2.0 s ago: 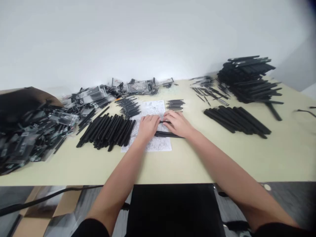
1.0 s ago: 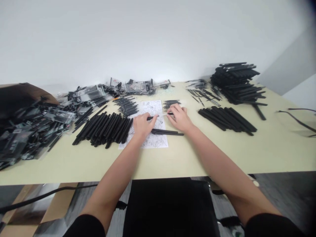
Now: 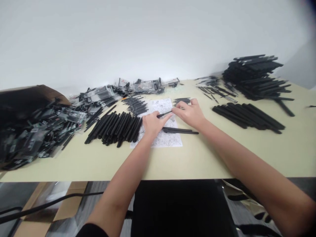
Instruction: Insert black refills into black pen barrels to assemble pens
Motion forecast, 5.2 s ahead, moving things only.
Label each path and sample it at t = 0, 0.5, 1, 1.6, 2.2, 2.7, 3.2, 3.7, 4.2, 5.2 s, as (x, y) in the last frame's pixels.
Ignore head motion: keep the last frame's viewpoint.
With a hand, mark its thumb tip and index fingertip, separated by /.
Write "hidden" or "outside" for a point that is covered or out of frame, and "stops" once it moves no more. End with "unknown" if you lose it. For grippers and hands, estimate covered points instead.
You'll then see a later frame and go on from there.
black pen barrel: (159, 116) (162, 117) (163, 116) (162, 114) (157, 113) (160, 115) (159, 114) (161, 114) (163, 115) (166, 118)
thin pen refill: (170, 111) (161, 100) (139, 101) hidden hidden hidden hidden hidden hidden hidden
thin black pen refill: hidden hidden hidden hidden (183, 109) (182, 109) (180, 111) (179, 110) (174, 111) (172, 116)
left hand: (171, 114)/(160, 121) (163, 118)/(162, 120) (165, 118)/(164, 120) (164, 116)/(163, 119) (161, 114)/(158, 120) (163, 114)/(158, 120) (164, 114)/(162, 117) (165, 113)/(165, 117) (167, 114)/(167, 115) (172, 118)/(172, 116)
right hand: (177, 110)/(173, 112) (166, 99)/(168, 98) (143, 102)/(144, 100) (161, 88)/(164, 89) (186, 109)/(185, 106) (186, 107)/(185, 110) (185, 111)/(184, 111) (184, 108)/(182, 109) (182, 110)/(179, 111) (182, 113)/(176, 115)

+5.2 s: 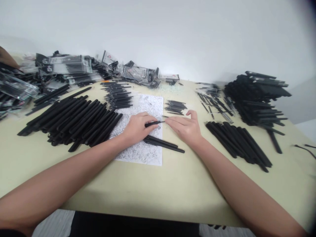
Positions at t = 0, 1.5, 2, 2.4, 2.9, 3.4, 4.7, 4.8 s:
black pen barrel: (150, 124) (148, 117) (146, 118) (147, 118) (147, 119) (148, 120) (152, 122) (152, 122)
thin black pen refill: (159, 122) (157, 109) (158, 115) (159, 117) (159, 118) (158, 119) hidden hidden
black pen tip section: hidden (183, 120) (178, 112) (173, 116) (173, 117) (172, 117) (165, 120) (165, 119)
left hand: (158, 125)/(158, 123) (153, 117)/(152, 118) (152, 118)/(152, 116) (152, 120)/(155, 118) (153, 120)/(155, 118) (153, 121)/(155, 119) (158, 123)/(158, 121) (158, 123)/(159, 121)
right hand: (172, 121)/(164, 122) (180, 115)/(176, 114) (177, 116)/(178, 109) (175, 117)/(176, 111) (174, 117)/(174, 113) (177, 122)/(173, 111) (173, 124)/(167, 122) (173, 123)/(167, 121)

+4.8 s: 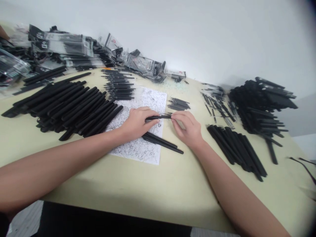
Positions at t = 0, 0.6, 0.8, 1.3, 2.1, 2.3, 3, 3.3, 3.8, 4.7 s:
black pen barrel: (153, 118) (152, 118) (153, 118) (153, 118) (155, 114) (155, 114) (156, 114) (156, 114) (157, 118) (159, 119)
black pen tip section: (167, 117) (165, 119) (165, 120) (165, 119) (172, 113) (172, 114) (174, 113) (173, 115) (174, 118) (175, 119)
right hand: (175, 122)/(170, 119) (172, 123)/(167, 122) (172, 125)/(167, 124) (171, 123)/(167, 121) (179, 115)/(178, 112) (179, 115)/(177, 111) (178, 115)/(175, 111) (179, 115)/(175, 115) (181, 115)/(178, 124) (180, 116)/(182, 125)

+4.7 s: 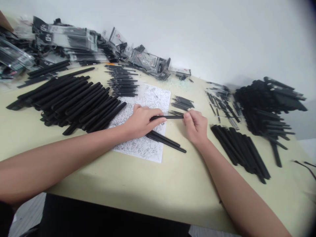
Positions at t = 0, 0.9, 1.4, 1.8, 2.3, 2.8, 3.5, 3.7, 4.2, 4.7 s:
black pen barrel: (162, 117) (162, 116) (162, 117) (162, 119) (162, 118) (162, 117) (162, 118) (163, 118) (170, 122) (168, 114)
left hand: (166, 119)/(161, 120) (167, 118)/(162, 119) (167, 119)/(162, 119) (165, 119)/(161, 123) (166, 117)/(159, 123) (166, 119)/(158, 122) (164, 122)/(158, 121) (161, 123)/(164, 119) (160, 135)/(180, 124) unknown
right hand: (185, 114)/(185, 123) (185, 114)/(184, 122) (184, 115)/(184, 122) (181, 117)/(181, 122) (180, 118)/(181, 119) (178, 117)/(179, 117) (178, 117)/(179, 120) (179, 117)/(180, 119) (178, 117)/(180, 108) (176, 117)/(181, 107)

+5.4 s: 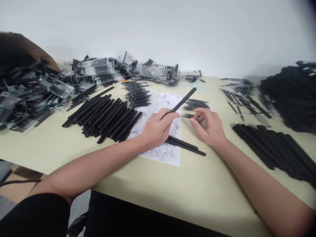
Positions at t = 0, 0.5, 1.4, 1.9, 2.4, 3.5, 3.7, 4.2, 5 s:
black pen barrel: (176, 108) (175, 117) (159, 122) (144, 122) (129, 124) stops
thin black pen refill: hidden hidden hidden hidden (189, 117) (192, 118) (192, 118) (192, 117) (195, 113)
left hand: (170, 119)/(179, 117) (164, 125)/(173, 125) (175, 125)/(183, 124) (165, 118)/(167, 118) (146, 113)/(149, 108) (172, 126)/(175, 126) (176, 137)/(177, 136) (179, 144)/(174, 142) (177, 148)/(176, 143)
right hand: (190, 120)/(193, 112) (194, 120)/(191, 113) (190, 125)/(188, 116) (189, 124)/(188, 116) (189, 125)/(187, 117) (194, 121)/(191, 116) (195, 120)/(191, 117) (195, 119)/(194, 119) (197, 116)/(195, 116)

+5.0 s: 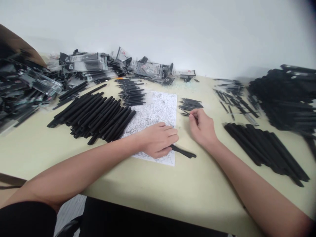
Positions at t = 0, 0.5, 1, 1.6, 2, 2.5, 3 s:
black pen: (177, 149) (176, 126) (176, 124) (182, 120) (183, 120) (183, 120) (179, 119)
thin black pen refill: (190, 113) (197, 113) (194, 119) (206, 114) (206, 112) (205, 110) (201, 112)
left hand: (172, 148)/(170, 143) (172, 129)/(169, 127) (173, 127)/(170, 124) (171, 125)/(169, 122) (171, 124)/(169, 122) (172, 122)/(169, 124) (168, 122)/(169, 121)
right hand: (191, 116)/(190, 116) (193, 114)/(192, 112) (188, 119)/(191, 124) (200, 112)/(202, 122) (202, 111)/(203, 121) (201, 113)/(200, 119) (198, 115)/(196, 116)

